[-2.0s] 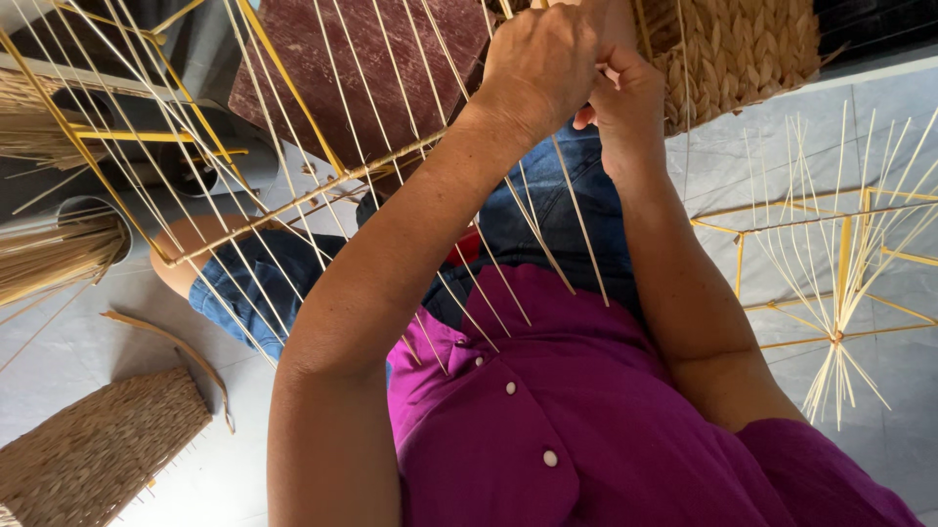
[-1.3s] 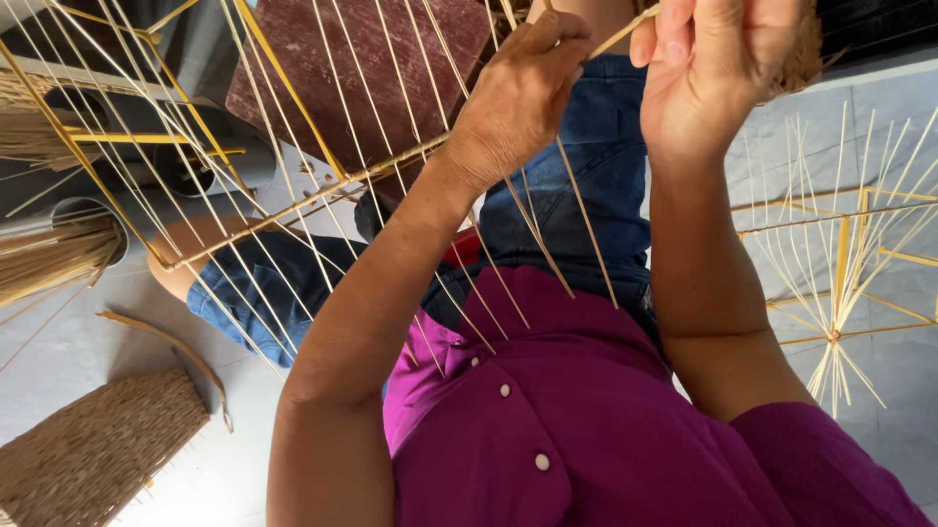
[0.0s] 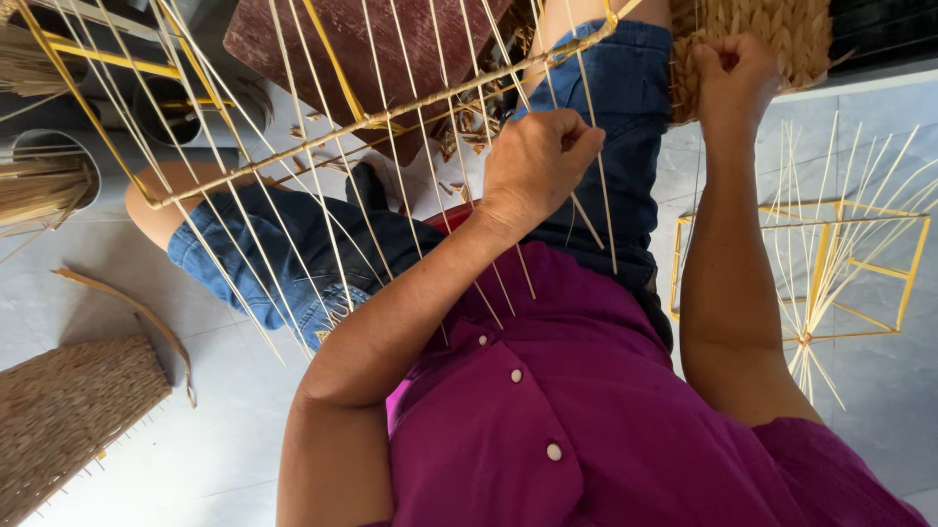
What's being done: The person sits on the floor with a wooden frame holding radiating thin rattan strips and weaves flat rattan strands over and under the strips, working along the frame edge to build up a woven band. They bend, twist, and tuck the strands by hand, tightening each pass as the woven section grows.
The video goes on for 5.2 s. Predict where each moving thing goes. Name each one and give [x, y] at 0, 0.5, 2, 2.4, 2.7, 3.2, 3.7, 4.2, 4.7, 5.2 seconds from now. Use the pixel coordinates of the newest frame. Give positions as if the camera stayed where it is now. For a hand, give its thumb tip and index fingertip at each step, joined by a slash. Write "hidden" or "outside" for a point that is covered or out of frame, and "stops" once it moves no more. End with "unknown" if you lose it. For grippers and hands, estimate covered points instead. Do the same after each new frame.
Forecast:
fine rattan sliver: [699, 73] [712, 55] hidden hidden hidden hidden hidden hidden hidden hidden
thin pale rattan stick: hidden hidden hidden [117, 131] [283, 76] outside outside [560, 46] [540, 47] [556, 54]
left hand: [599, 137]/[582, 151] [589, 171]/[580, 162] unknown
right hand: [701, 49]/[712, 49] [720, 42]/[719, 42] [559, 107]/[547, 96] [361, 127]/[317, 65] [341, 128]/[303, 134] [636, 93]/[616, 104] [634, 93]/[613, 107] [602, 140]/[588, 156] [590, 187]/[578, 198] [601, 177]/[587, 177]

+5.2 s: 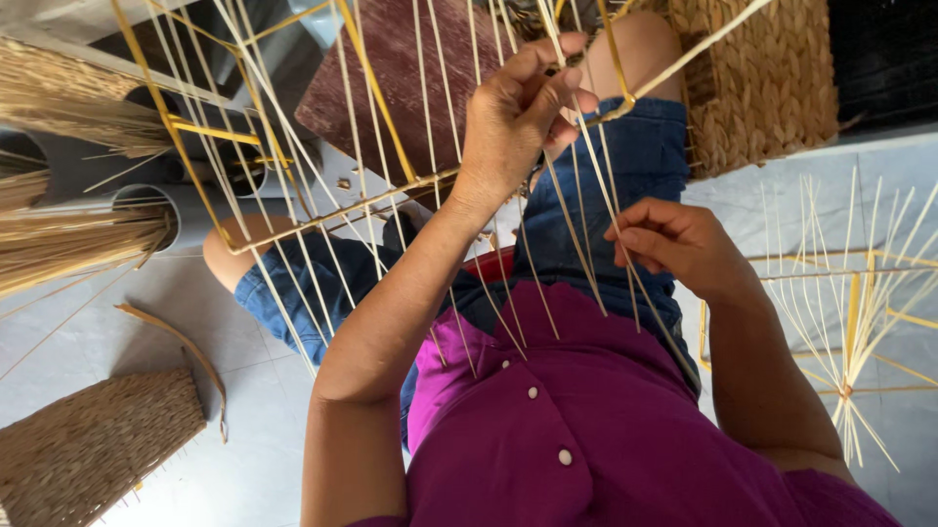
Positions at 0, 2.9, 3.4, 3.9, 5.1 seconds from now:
yellow frame with rattan spokes: [374, 88] [374, 88] [374, 88] [374, 88] [353, 52]
right hand: [626, 236]/[613, 235] [621, 199]/[607, 191] [622, 199]/[606, 190] [694, 159]/[681, 157] outside

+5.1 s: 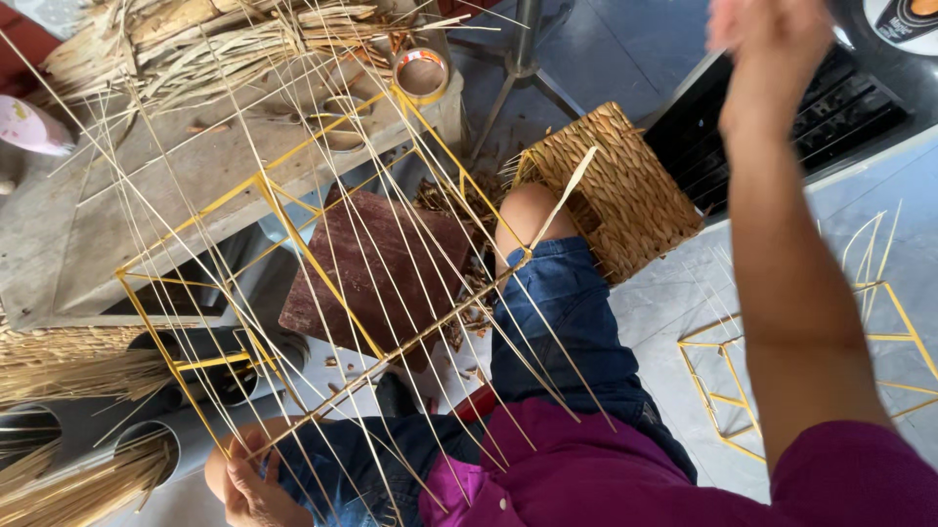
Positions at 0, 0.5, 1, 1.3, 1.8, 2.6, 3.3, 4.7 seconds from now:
yellow frame with rattan spokes: [322, 263] [321, 265] [322, 259] [315, 279] [315, 279] [315, 279] [315, 279] [372, 289]
flat tan weaving strand: hidden hidden hidden [529, 198] [390, 375] [300, 365] [325, 378] [390, 433]
left hand: [228, 460]/[241, 440] [231, 462]/[243, 438] [231, 460]/[239, 438] [311, 458]/[282, 440] [313, 522]/[316, 494] [255, 473]/[256, 455] [211, 469]/[230, 446] [218, 466]/[247, 451]

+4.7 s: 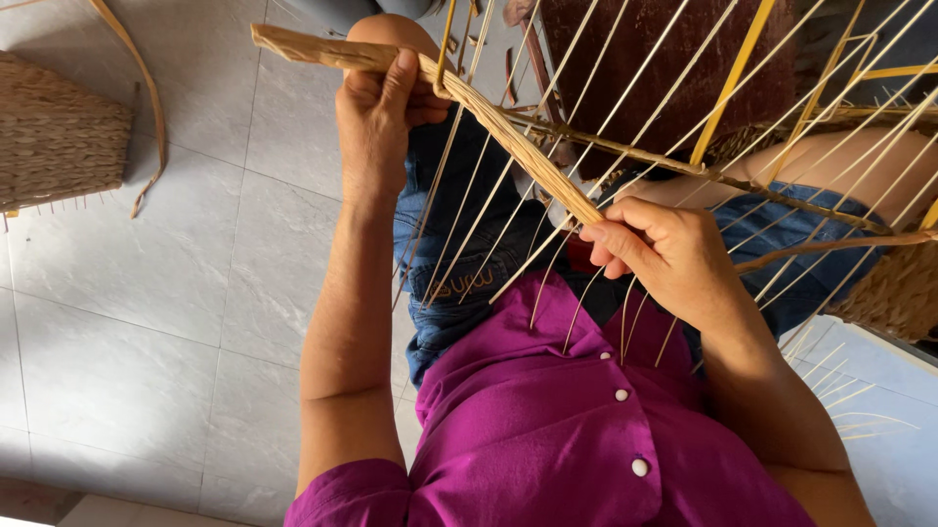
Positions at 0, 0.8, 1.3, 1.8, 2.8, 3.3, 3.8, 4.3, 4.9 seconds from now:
yellow frame with rattan spokes: [736, 73] [731, 84] [688, 67] [669, 64] [670, 76] [661, 69] [673, 81] [700, 79] [741, 98]
flat tan weaving strand: [586, 217] [639, 229] [642, 224] [614, 221] [600, 232] [598, 224] [612, 215] [654, 215] [682, 226]
left hand: [403, 54]/[426, 69] [483, 123]/[503, 79] [459, 117]/[450, 69] [438, 144]/[427, 107] [437, 149]/[424, 117] [433, 141]/[421, 107] [446, 135]/[437, 97] [482, 136]/[440, 60] [482, 97]/[470, 87]
right hand: [595, 231]/[588, 231] [853, 184]/[862, 172] [844, 181]/[916, 141] [876, 181]/[907, 156] [888, 204]/[916, 183] [901, 193]/[932, 176] [904, 185]/[933, 160] [919, 186]/[912, 179] [556, 164]/[536, 143]

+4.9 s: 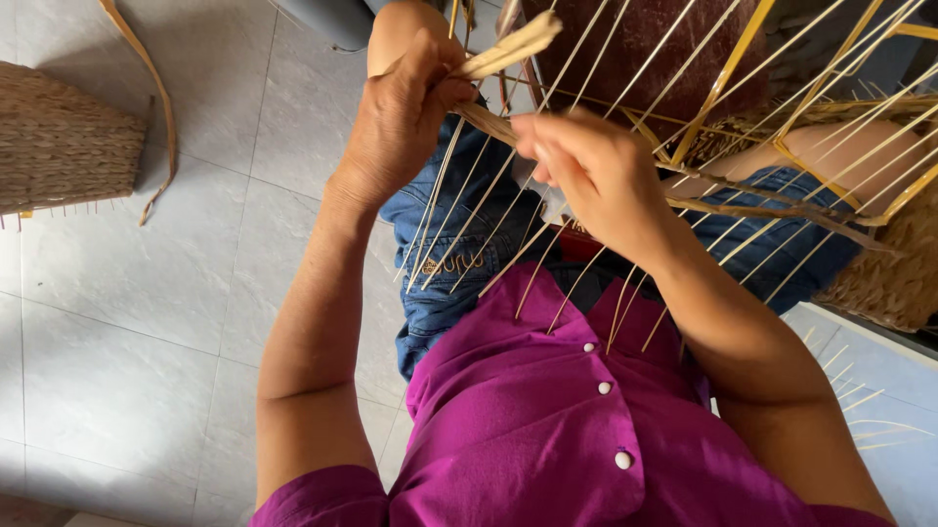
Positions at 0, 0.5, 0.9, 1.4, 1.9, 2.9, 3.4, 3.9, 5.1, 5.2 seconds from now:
yellow frame with rattan spokes: [725, 73] [724, 73] [729, 71] [727, 74] [731, 69] [745, 75] [741, 69] [727, 77] [722, 85] [722, 85]
flat tan weaving strand: [671, 202] [697, 206] [705, 204] [675, 212] [608, 161] [523, 31] [602, 137] [567, 151] [596, 228] [597, 225]
left hand: [465, 79]/[452, 68] [466, 63]/[464, 55] [474, 78]/[494, 80] [472, 69]/[488, 78] [484, 88]/[492, 88] [487, 79]/[495, 70] [514, 96]/[526, 90] [500, 49]/[503, 69] [511, 78]/[511, 69] [510, 77]/[510, 67]
right hand: [539, 141]/[519, 121] [504, 33]/[500, 37] [501, 73]/[519, 51] [540, 137]/[553, 130] [584, 173]/[595, 152] [679, 2]/[640, 21] [589, 58]/[594, 36] [566, 151]/[567, 143] [571, 115]/[560, 79] [560, 107]/[550, 80]

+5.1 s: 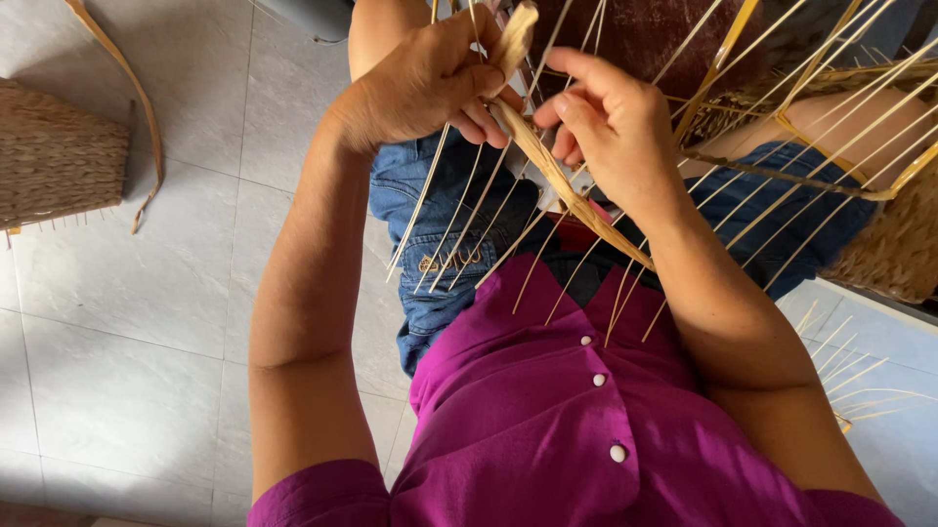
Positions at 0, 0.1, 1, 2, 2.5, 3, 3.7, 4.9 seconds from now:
yellow frame with rattan spokes: [718, 62] [718, 61] [707, 74] outside stops
flat tan weaving strand: [594, 220] [594, 216] [556, 161] [596, 225] [594, 216] [594, 216] [514, 145] [668, 236]
long tan weaving strand: hidden hidden hidden hidden hidden hidden [872, 128] [715, 185]
left hand: [498, 66]/[498, 56] [498, 65]/[497, 54] [504, 36]/[515, 49] [477, 155]/[502, 147] [386, 143]/[394, 121] [390, 144]/[390, 128] [491, 192]/[489, 192] [557, 162]/[586, 183]
right hand: [562, 101]/[550, 64] [551, 94]/[539, 66] [554, 119]/[573, 124] outside unknown

